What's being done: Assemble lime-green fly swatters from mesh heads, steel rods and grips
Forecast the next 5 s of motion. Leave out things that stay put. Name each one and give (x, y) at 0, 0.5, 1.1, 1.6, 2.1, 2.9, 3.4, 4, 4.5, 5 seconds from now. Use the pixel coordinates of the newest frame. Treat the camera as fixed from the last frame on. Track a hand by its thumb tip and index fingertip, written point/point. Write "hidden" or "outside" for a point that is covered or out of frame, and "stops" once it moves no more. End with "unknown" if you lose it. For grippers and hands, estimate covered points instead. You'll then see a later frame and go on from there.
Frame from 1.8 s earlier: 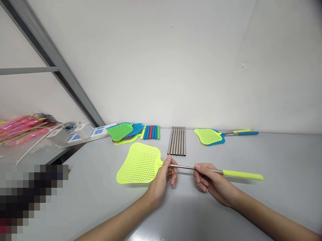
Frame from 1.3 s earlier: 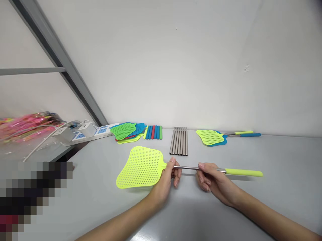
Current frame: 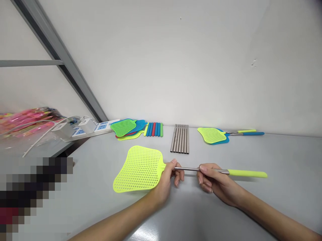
lime-green fly swatter with steel rod: (189, 169) (189, 170) (189, 170) (188, 173) (187, 172) (188, 171) (187, 171) (183, 174) (182, 178) (181, 179)
left hand: (175, 161)/(182, 182) (175, 159)/(182, 182) (162, 154)/(183, 175) (164, 158)/(179, 172) (164, 158)/(179, 172) (161, 157)/(175, 169) (172, 160)/(182, 175) (195, 176)/(193, 185) (194, 176)/(192, 188) (194, 177)/(191, 189)
right hand: (200, 167)/(202, 184) (200, 168)/(200, 184) (197, 171)/(196, 187) (194, 172)/(193, 189) (194, 173)/(192, 188) (196, 170)/(191, 184) (198, 168)/(194, 185) (200, 169)/(196, 189) (199, 173)/(195, 194) (196, 175)/(195, 195)

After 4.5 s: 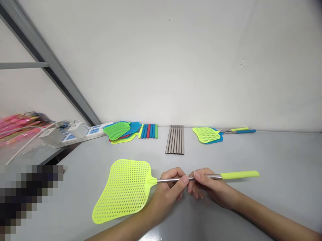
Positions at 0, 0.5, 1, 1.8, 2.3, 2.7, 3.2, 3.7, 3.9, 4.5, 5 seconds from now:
lime-green fly swatter with steel rod: (176, 179) (175, 181) (175, 180) (184, 178) (182, 174) (184, 183) (185, 183) (183, 175) (182, 175) (180, 173) (180, 172)
left hand: (188, 177)/(187, 190) (188, 178)/(186, 190) (187, 176)/(187, 189) (182, 170)/(184, 189) (172, 164)/(183, 186) (184, 171)/(188, 195) (184, 174)/(189, 197) (181, 168)/(182, 185) (180, 167)/(179, 184) (176, 165)/(172, 181) (175, 164)/(170, 180)
right hand: (193, 173)/(190, 195) (191, 176)/(190, 196) (191, 174)/(190, 193) (195, 170)/(193, 191) (196, 168)/(194, 188) (195, 177)/(194, 199) (194, 177)/(195, 199) (194, 169)/(207, 186) (194, 168)/(209, 183) (195, 168)/(209, 181) (196, 167)/(210, 179)

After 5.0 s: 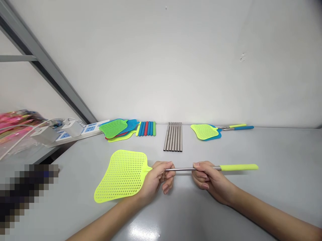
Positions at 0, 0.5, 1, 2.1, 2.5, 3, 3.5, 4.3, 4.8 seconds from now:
lime-green fly swatter with steel rod: (178, 169) (178, 167) (178, 166) (181, 165) (181, 166) (179, 176) (164, 180) (162, 178) (163, 177)
left hand: (173, 162)/(167, 177) (170, 161)/(165, 176) (170, 159)/(163, 173) (166, 153)/(166, 172) (167, 154)/(168, 174) (178, 168)/(177, 193) (183, 175)/(184, 195) (182, 172)/(176, 192) (182, 172)/(176, 190)
right hand: (194, 164)/(208, 176) (195, 163)/(209, 176) (196, 162)/(209, 176) (198, 160)/(211, 177) (199, 159)/(211, 178) (193, 169)/(201, 192) (191, 172)/(197, 196) (192, 169)/(204, 187) (194, 168)/(210, 179)

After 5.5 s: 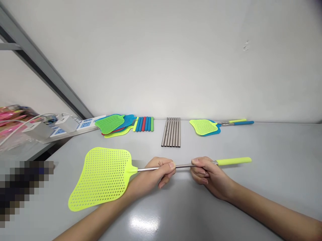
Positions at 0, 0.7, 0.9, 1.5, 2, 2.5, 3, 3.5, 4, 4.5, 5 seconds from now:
lime-green fly swatter with steel rod: (158, 168) (171, 163) (171, 163) (176, 159) (176, 154) (178, 155) (177, 163) (179, 165) (175, 170) (174, 171) (178, 169)
left hand: (175, 163)/(166, 181) (170, 160)/(160, 177) (169, 159)/(159, 175) (170, 156)/(167, 172) (177, 163)/(180, 174) (176, 189)/(196, 187) (171, 180)/(191, 172) (174, 179)/(198, 177) (174, 175)/(191, 167) (182, 174)/(177, 171) (177, 172)/(169, 169)
right hand: (193, 160)/(208, 173) (196, 159)/(210, 170) (196, 157)/(211, 169) (196, 155)/(209, 170) (198, 150)/(208, 167) (197, 152)/(206, 168) (195, 156)/(203, 175) (195, 155)/(197, 177) (193, 160)/(195, 185) (187, 167)/(199, 184) (190, 166)/(203, 182)

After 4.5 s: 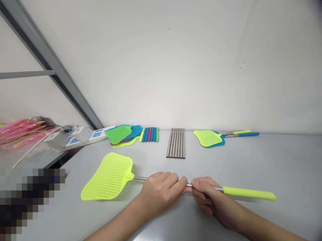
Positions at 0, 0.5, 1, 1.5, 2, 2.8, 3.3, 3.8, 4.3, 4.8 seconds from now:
lime-green fly swatter with steel rod: (180, 184) (183, 182) (182, 179) (181, 177) (180, 174) (181, 173) (181, 171) (188, 173) (190, 172) (191, 176)
left hand: (188, 188)/(182, 184) (183, 185)/(175, 182) (179, 181)/(170, 180) (178, 178)/(166, 179) (177, 177)/(164, 176) (174, 175)/(163, 175) (174, 174)/(165, 175) (178, 175)/(171, 178) (179, 174)/(171, 179) (185, 181)/(187, 175)
right hand: (193, 181)/(206, 200) (195, 180)/(209, 197) (196, 177)/(210, 194) (196, 175)/(211, 191) (197, 173)/(211, 188) (197, 171)/(210, 184) (198, 169)/(211, 183) (198, 168)/(209, 184) (199, 168)/(209, 184) (196, 172)/(207, 191)

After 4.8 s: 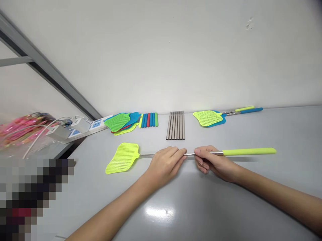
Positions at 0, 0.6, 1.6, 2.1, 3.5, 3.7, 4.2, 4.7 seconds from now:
lime-green fly swatter with steel rod: (190, 154) (187, 155) (188, 153) (188, 152) (186, 153) (184, 152) (182, 150) (182, 148)
left hand: (184, 158)/(186, 153) (183, 158)/(180, 160) (180, 156)/(180, 156) (179, 154)/(177, 158) (174, 154)/(176, 159) (174, 154)/(175, 158) (169, 151)/(169, 155) (165, 148)/(165, 151)
right hand: (193, 149)/(204, 165) (192, 152)/(203, 167) (193, 151)/(204, 164) (193, 150)/(204, 164) (194, 150)/(209, 162) (195, 149)/(209, 160) (197, 148)/(210, 159) (198, 147)/(211, 157)

